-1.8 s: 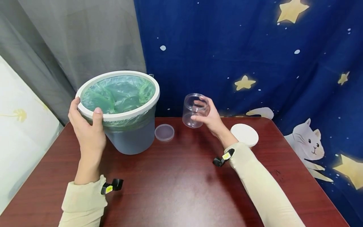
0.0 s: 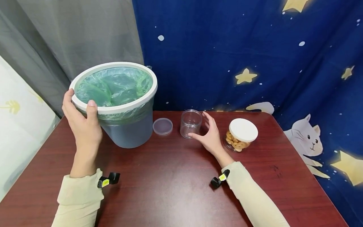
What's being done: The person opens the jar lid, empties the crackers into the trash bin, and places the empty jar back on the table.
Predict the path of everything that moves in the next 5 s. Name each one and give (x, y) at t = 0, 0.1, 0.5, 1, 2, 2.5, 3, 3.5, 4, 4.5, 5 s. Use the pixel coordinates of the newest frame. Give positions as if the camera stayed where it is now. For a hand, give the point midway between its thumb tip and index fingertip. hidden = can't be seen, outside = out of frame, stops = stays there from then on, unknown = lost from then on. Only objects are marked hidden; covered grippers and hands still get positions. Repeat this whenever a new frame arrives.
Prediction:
empty clear plastic jar: (191, 124) (181, 107) stops
clear jar of crackers: (239, 139) (239, 139) (239, 139) (239, 139) (228, 141) (203, 146) (192, 142) (185, 130) stops
white jar lid: (243, 130) (243, 130) (243, 130) (243, 130) (231, 131) (205, 137) (193, 133) (186, 120) stops
right hand: (193, 122) (195, 123) (217, 126) (245, 118) (229, 131) (202, 136) (190, 132) (183, 120) (184, 119) (182, 124) (183, 124)

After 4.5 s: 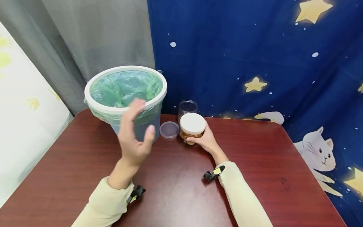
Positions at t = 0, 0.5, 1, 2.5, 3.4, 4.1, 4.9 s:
left hand: (144, 113) (183, 114) (184, 117) (189, 122) (186, 124) (192, 123) (183, 126)

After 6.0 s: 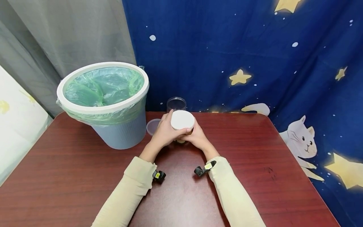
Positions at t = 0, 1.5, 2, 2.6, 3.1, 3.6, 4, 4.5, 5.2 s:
white jar lid: (182, 120) (181, 120) (183, 119) (182, 120) (182, 121) (181, 120) (182, 119) (182, 116) (168, 120)
left hand: (177, 118) (174, 118) (177, 118) (175, 126) (169, 129) (169, 120) (177, 118) (177, 115) (163, 118)

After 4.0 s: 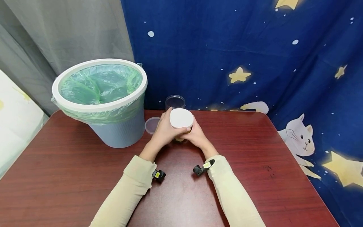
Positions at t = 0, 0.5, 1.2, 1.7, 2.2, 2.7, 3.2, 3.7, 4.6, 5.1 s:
clear jar of crackers: (180, 128) (182, 128) (182, 125) (180, 125) (180, 125) (185, 124) stops
white jar lid: (181, 118) (181, 115) (167, 118) (158, 125) (158, 125) (160, 128) (161, 131) (161, 131) (164, 129) (160, 132)
left hand: (176, 117) (176, 114) (162, 117) (152, 125) (152, 127) (155, 128) (156, 132) (157, 131) (164, 120) (137, 107)

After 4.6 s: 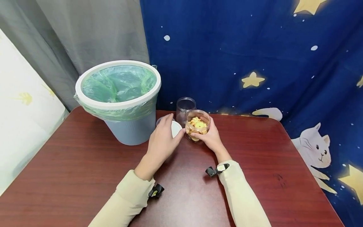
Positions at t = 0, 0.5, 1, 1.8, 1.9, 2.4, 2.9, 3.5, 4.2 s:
clear jar of crackers: (197, 125) (197, 125) (197, 126) (197, 125) (197, 126) (198, 127) (198, 127) (200, 127) (200, 103)
left hand: (175, 121) (151, 107) (97, 90) (79, 90) (79, 90) (79, 90) (82, 90) stops
right hand: (194, 123) (194, 123) (194, 124) (194, 124) (194, 124) (195, 125) (195, 126) (197, 123) (196, 100)

